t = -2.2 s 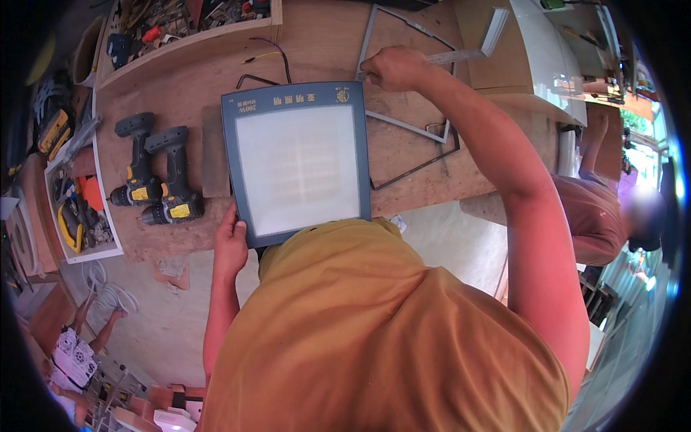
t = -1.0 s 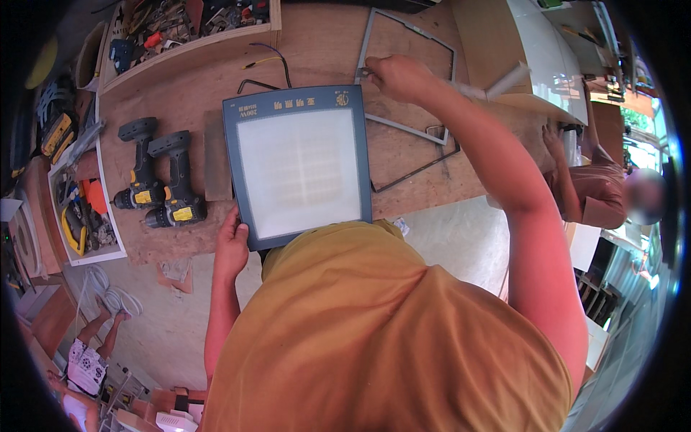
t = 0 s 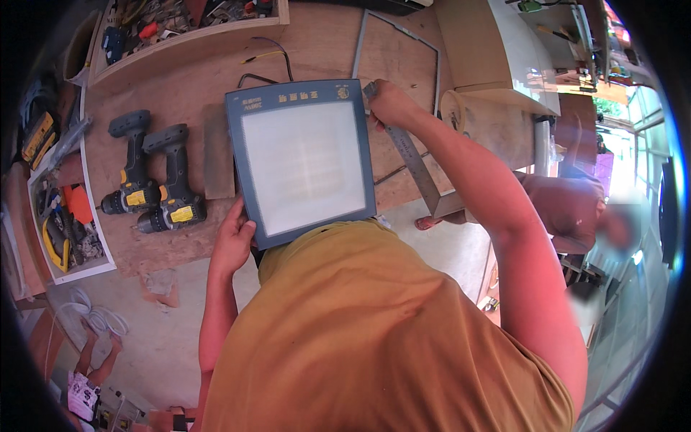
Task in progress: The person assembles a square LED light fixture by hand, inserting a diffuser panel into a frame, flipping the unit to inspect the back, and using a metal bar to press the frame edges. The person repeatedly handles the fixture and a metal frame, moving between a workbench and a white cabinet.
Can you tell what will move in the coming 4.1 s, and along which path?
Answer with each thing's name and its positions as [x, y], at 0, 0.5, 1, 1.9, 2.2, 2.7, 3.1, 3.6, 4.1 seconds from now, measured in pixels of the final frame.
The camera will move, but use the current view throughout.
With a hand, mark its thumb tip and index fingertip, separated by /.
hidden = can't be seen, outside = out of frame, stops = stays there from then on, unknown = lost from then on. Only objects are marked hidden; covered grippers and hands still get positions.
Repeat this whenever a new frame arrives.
left hand: [250, 222]/[246, 194] [255, 220]/[249, 193] [257, 221]/[252, 192] [306, 138]/[312, 119] [338, 96]/[349, 82] [341, 94]/[343, 87] [342, 95]/[344, 87] [346, 94]/[343, 89] [348, 95]/[345, 89]
right hand: [375, 104]/[374, 102] [374, 103]/[375, 105] [371, 99]/[373, 108] [365, 103]/[369, 106] [362, 101]/[366, 104] [362, 102]/[364, 104] [362, 102]/[365, 104] [362, 103]/[365, 102] [368, 101]/[370, 98]

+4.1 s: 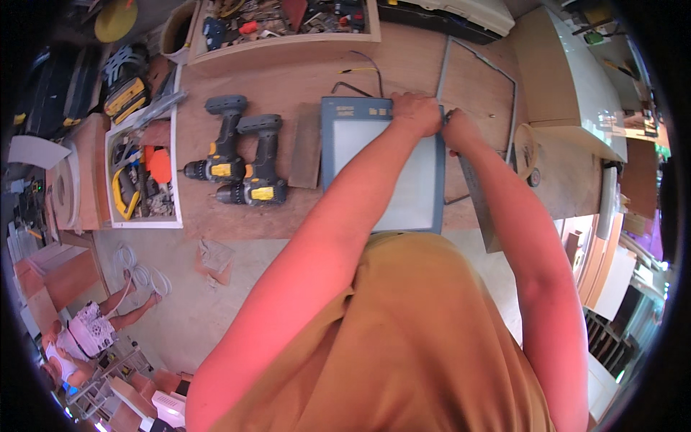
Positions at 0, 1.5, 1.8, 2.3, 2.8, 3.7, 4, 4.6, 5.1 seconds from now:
square grey LED floodlight: [383, 164] [365, 165] [373, 165] [408, 123] [437, 139] [402, 146] [399, 145] [399, 151] [399, 155]
L-shaped metal try square: [475, 192] [475, 162] [496, 132] stops
left hand: [430, 116]/[427, 110] [303, 209]/[310, 215] [304, 210]/[309, 213] [263, 100]/[286, 109] [273, 98]/[271, 79] [230, 62]/[286, 37] [241, 64]/[287, 43] [236, 73]/[284, 53] [230, 86]/[275, 58]
right hand: [447, 124]/[449, 122] [461, 96]/[468, 84] [456, 149]/[457, 125] [471, 120]/[466, 98] [492, 35]/[467, 30] [499, 89]/[453, 87] [509, 120]/[451, 115] [509, 138]/[451, 120] [512, 150]/[461, 125]

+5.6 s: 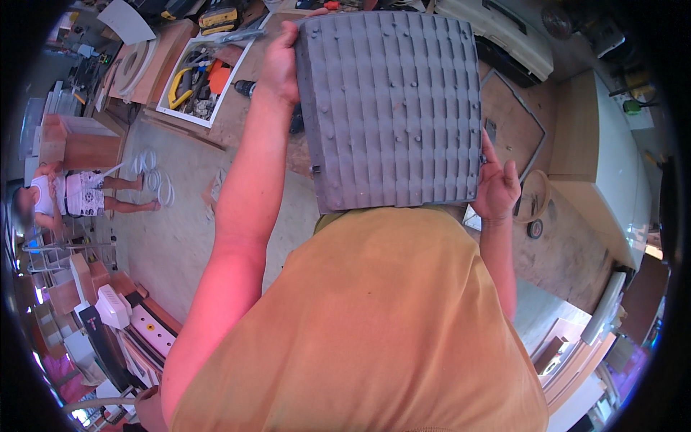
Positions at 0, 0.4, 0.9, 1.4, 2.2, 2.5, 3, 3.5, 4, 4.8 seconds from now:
square grey LED floodlight: [392, 109] [393, 104] [396, 91] [392, 88] [392, 95] [395, 95] [400, 97] [392, 91] [369, 105] [353, 127]
left hand: [287, 19]/[327, 13] [270, 25]/[309, 16] [261, 25]/[304, 9] [250, 21]/[302, 3] [256, 6]/outside [252, 7]/outside [243, 6]/outside [294, 29]/[304, 14] [286, 93]/[276, 69] [297, 157]/[261, 114]
right hand: [515, 159]/[473, 130] [518, 162]/[470, 130] [490, 177]/[474, 127] [483, 180]/[476, 127] [473, 167]/[474, 128] [475, 165]/[472, 127] [471, 164]/[469, 126] [458, 152]/[467, 118] [426, 158]/[438, 123] [409, 159]/[416, 124]

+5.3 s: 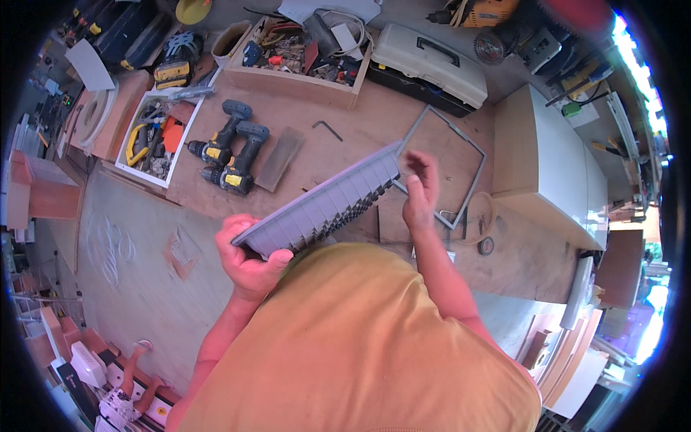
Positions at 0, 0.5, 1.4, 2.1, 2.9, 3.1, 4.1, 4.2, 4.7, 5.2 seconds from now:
square grey LED floodlight: [324, 202] [326, 215] [320, 188] [377, 209] [376, 218] [365, 208] [347, 185] [344, 185] [371, 210] [347, 201]
left hand: [294, 260]/[241, 221] [305, 294]/[256, 248] [321, 287]/[317, 257] [366, 282]/[376, 261] [315, 163]/[321, 163] [293, 162]/[317, 158] [273, 150]/[290, 145] [274, 151]/[290, 147] [233, 173]/[244, 171] [240, 200]/[253, 200]
right hand: [404, 178]/[407, 155] [423, 135]/[398, 142] [418, 110]/[388, 115] [388, 190]/[419, 166] [439, 256]/[460, 220] [442, 268]/[456, 230] [440, 208]/[423, 203] [437, 205]/[421, 202] [435, 240]/[420, 234] [438, 245]/[424, 236]

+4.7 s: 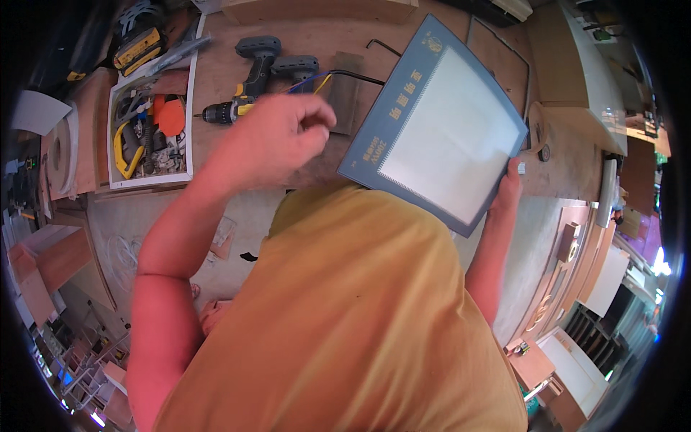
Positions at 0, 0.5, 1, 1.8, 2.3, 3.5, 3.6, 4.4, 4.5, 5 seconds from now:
square grey LED floodlight: [441, 130] [442, 129] [442, 128] [438, 131] [435, 130] [431, 133] [431, 134] [426, 132] [424, 134] [438, 125]
left hand: [318, 129]/[326, 122] [329, 161]/[341, 155] [329, 164]/[342, 150] [335, 161]/[341, 152] [337, 168]/[348, 161] [331, 170]/[343, 161] [332, 170]/[343, 162] [332, 166]/[345, 157] [332, 166]/[345, 156] [332, 165]/[349, 148]
right hand: [515, 155]/[495, 149] [521, 161]/[501, 151] [523, 159]/[504, 150] [521, 151]/[502, 148] [514, 147]/[493, 141] [509, 149]/[487, 147] [510, 149]/[488, 147] [501, 147]/[479, 140] [503, 147]/[480, 141] [536, 135]/[506, 132]

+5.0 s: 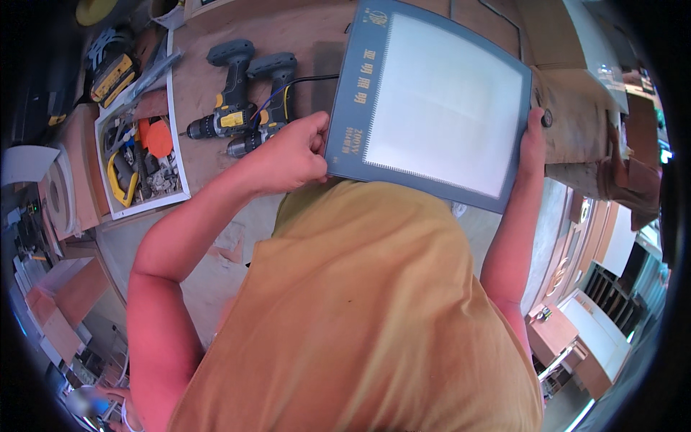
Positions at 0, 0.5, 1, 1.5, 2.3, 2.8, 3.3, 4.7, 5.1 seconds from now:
square grey LED floodlight: [432, 105] [443, 77] [432, 46] [421, 48] [401, 54] [387, 56] [398, 38] [392, 45] [354, 34]
left hand: [326, 165]/[341, 143] [307, 128]/[315, 91] [367, 124]/[384, 97] [359, 129]/[377, 93] [366, 143]/[388, 113] [375, 147]/[391, 117] [343, 132]/[367, 102] [330, 138]/[353, 98] [252, 101]/[285, 62]
right hand: [537, 104]/[505, 102] [550, 89]/[523, 83] [543, 62]/[510, 53] [536, 60]/[503, 51] [517, 67]/[488, 60] [505, 75]/[475, 72] [537, 118]/[514, 77] [516, 114]/[492, 76] [559, 99]/[527, 58]

